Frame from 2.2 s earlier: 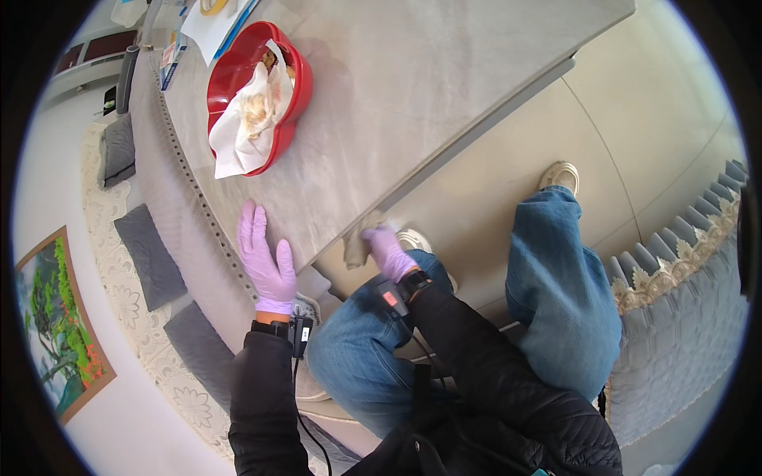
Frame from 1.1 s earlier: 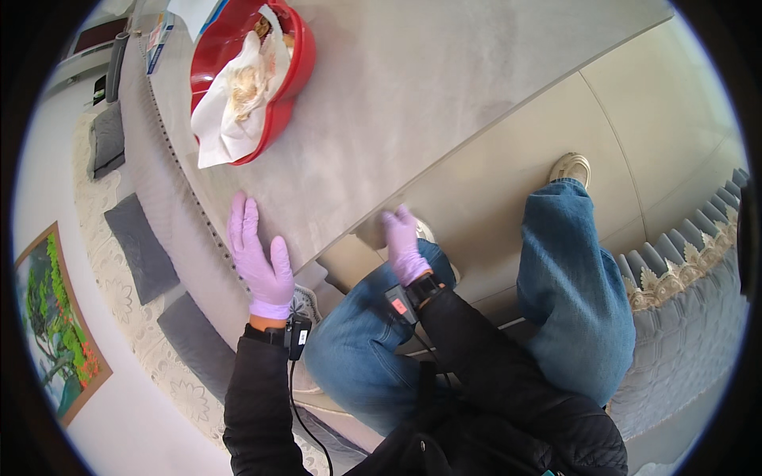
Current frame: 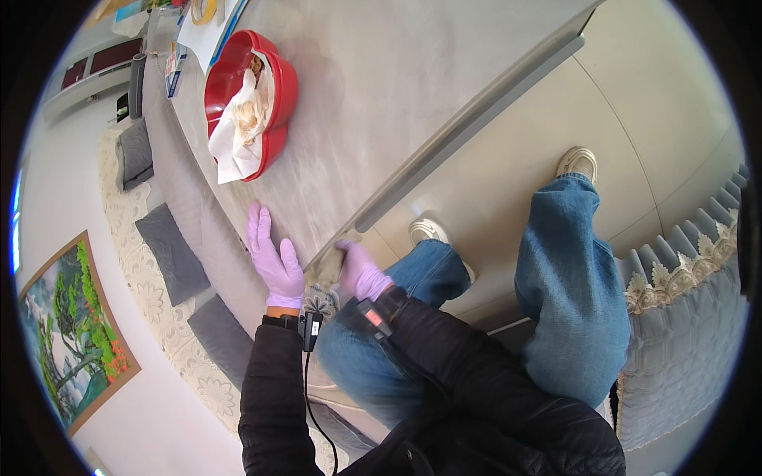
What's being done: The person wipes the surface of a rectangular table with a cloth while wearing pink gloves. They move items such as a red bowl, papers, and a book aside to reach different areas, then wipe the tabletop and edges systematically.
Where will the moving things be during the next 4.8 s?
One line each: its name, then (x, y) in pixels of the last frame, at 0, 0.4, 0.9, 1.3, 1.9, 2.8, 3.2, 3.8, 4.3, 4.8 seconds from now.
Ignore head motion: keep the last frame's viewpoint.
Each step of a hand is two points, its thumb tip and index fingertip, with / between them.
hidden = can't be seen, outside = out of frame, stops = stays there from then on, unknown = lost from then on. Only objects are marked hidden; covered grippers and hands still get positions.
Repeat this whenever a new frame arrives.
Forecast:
beige cleaning cloth: (330, 262) (403, 197) (392, 216) (381, 223) (394, 212) (399, 204) (553, 60) (606, 24) (588, 16) (544, 75)
right hand: (334, 233)/(323, 235) (404, 189)/(401, 185) (393, 207)/(391, 199) (382, 214)/(381, 206) (400, 200)/(401, 194) (401, 191)/(396, 187) (540, 61)/(541, 52) (567, 24)/(598, 9) (565, 24)/(596, 8) (522, 75)/(526, 63)

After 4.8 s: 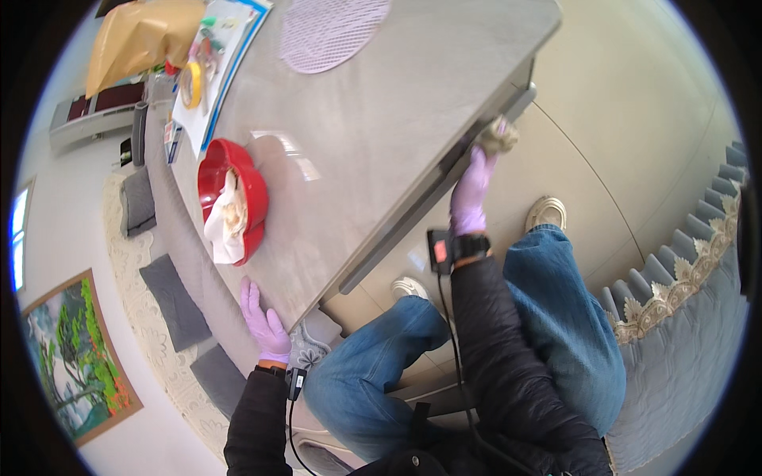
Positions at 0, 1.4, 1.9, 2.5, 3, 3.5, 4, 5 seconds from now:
beige cleaning cloth: (497, 137) hidden (343, 364) (302, 330) (327, 273) (286, 277) (282, 284) (284, 296)
left hand: (269, 305)/(252, 280) (281, 296)/(257, 274) (264, 338)/(261, 326) (298, 335)/(308, 325) (319, 279)/(327, 267) (283, 283)/(281, 267) (276, 291)/(271, 273) (289, 301)/(277, 290)
right hand: (474, 142)/(480, 127) (353, 327)/(352, 312) (323, 366)/(332, 336) (270, 320)/(251, 293) (284, 306)/(252, 290) (282, 310)/(251, 292) (278, 316)/(251, 291) (276, 315)/(250, 291)

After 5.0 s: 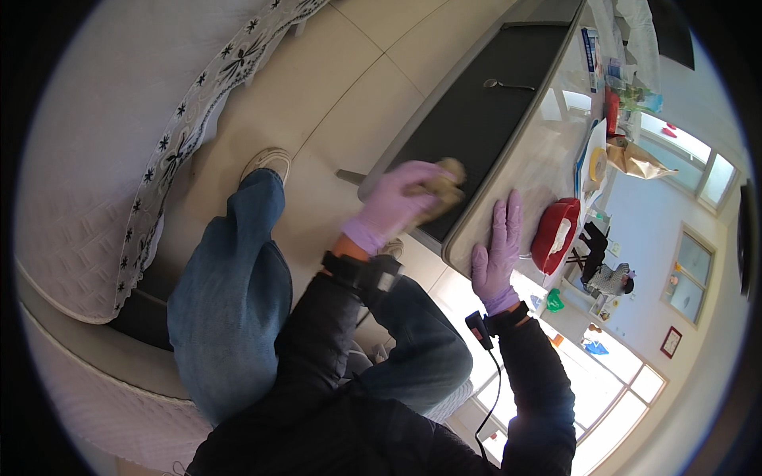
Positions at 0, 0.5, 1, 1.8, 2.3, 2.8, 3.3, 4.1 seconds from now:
beige cleaning cloth: (438, 188) (402, 155) (456, 118) (417, 111) (360, 188) (446, 178) (516, 129) (490, 157)
left hand: (437, 201)/(445, 176) (412, 153)/(409, 138) (465, 128)/(473, 108) (414, 126)/(424, 106) (366, 185)/(367, 164) (450, 175)/(451, 154) (511, 141)/(522, 120) (480, 171)/(504, 146)
right hand: (474, 243)/(498, 196) (470, 245)/(495, 200) (465, 257)/(490, 208) (462, 255)/(486, 208) (462, 239)/(490, 194) (461, 232)/(492, 191) (461, 232)/(500, 191) (450, 233)/(486, 193)

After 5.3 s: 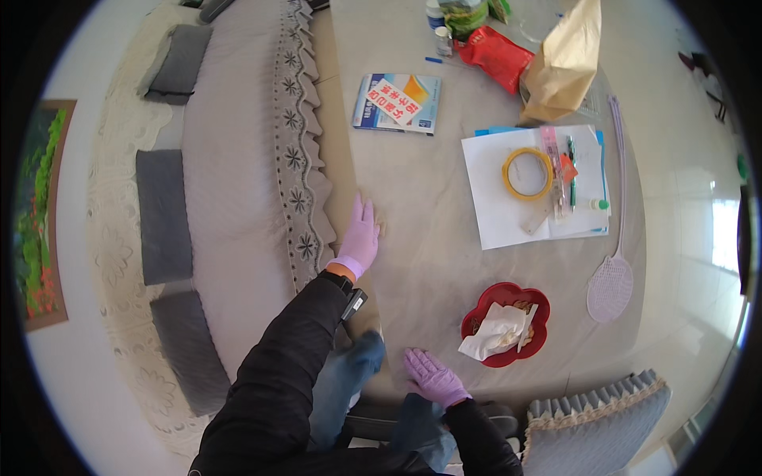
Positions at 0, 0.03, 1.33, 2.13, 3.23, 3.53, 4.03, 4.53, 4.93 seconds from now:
beige cleaning cloth: (375, 224) (375, 223) (372, 168) (383, 224) (433, 230) (444, 249) (529, 328) (443, 283) (474, 355)
red flower-shaped bowl with tissues: (505, 324) (505, 324) (505, 324) (505, 324) (609, 290) stops
left hand: (378, 223)/(369, 196) (377, 224)/(369, 196) (384, 193)/(380, 166) (393, 198)/(408, 201) (440, 202)/(457, 206) (444, 223)/(470, 221) (441, 186)/(454, 194) (446, 190)/(458, 196) (428, 167)/(441, 174)
right hand: (408, 380)/(405, 355) (407, 380)/(405, 354) (410, 379)/(410, 356) (488, 350)/(497, 348) (597, 319)/(594, 311) (443, 263)/(473, 249) (538, 326)/(564, 333) (431, 283)/(460, 273) (475, 356)/(500, 358)

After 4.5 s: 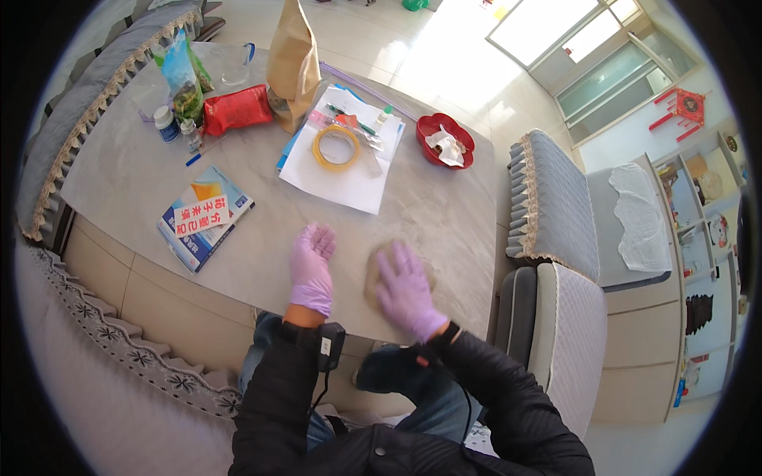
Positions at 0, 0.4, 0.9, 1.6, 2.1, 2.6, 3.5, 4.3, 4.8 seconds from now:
beige cleaning cloth: (387, 274) (460, 272) (269, 243) (409, 300) (405, 306) (402, 309) (262, 229) (224, 251) (435, 277)
blue and white book with red-lettered label: (205, 218) (205, 218) (205, 218) (209, 216) (215, 239) (337, 125) (330, 123) stops
left hand: (306, 225)/(315, 222) (277, 227)/(289, 223) (216, 233)/(224, 224) (194, 234)/(160, 261) (199, 257)/(200, 263) (336, 134)/(326, 144) (210, 248)/(216, 241) (173, 261)/(175, 255) (182, 251)/(191, 244)
right hand: (382, 287)/(383, 255) (461, 270)/(469, 248) (267, 254)/(264, 220) (410, 310)/(409, 280) (402, 310)/(401, 281) (402, 313)/(400, 286) (264, 239)/(254, 206) (237, 259)/(214, 237) (427, 269)/(449, 253)

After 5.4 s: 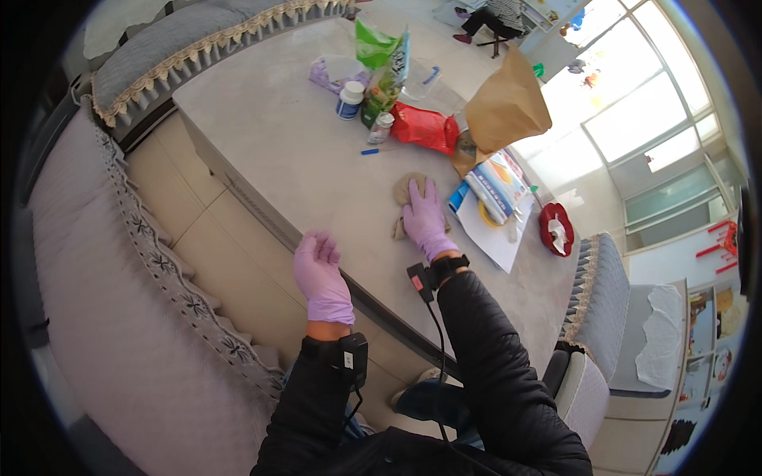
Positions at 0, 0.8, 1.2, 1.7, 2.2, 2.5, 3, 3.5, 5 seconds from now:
beige cleaning cloth: (412, 200) (489, 307) (482, 349) (471, 334) (450, 292) (388, 243) (522, 364) (422, 331) (357, 278)
left hand: (308, 235)/(312, 228) (296, 226)/(301, 220) (310, 225)/(319, 218) (336, 225)/(345, 220) (360, 230)/(368, 225) (337, 222)/(345, 215) (345, 233)/(352, 227) (363, 324)/(370, 320) (278, 279)/(288, 269)
right hand: (404, 204)/(411, 177) (490, 314)/(492, 295) (477, 352)/(488, 334) (472, 343)/(477, 320) (454, 304)/(455, 277) (388, 266)/(378, 235) (514, 365)/(525, 346) (430, 345)/(429, 319) (373, 287)/(370, 256)

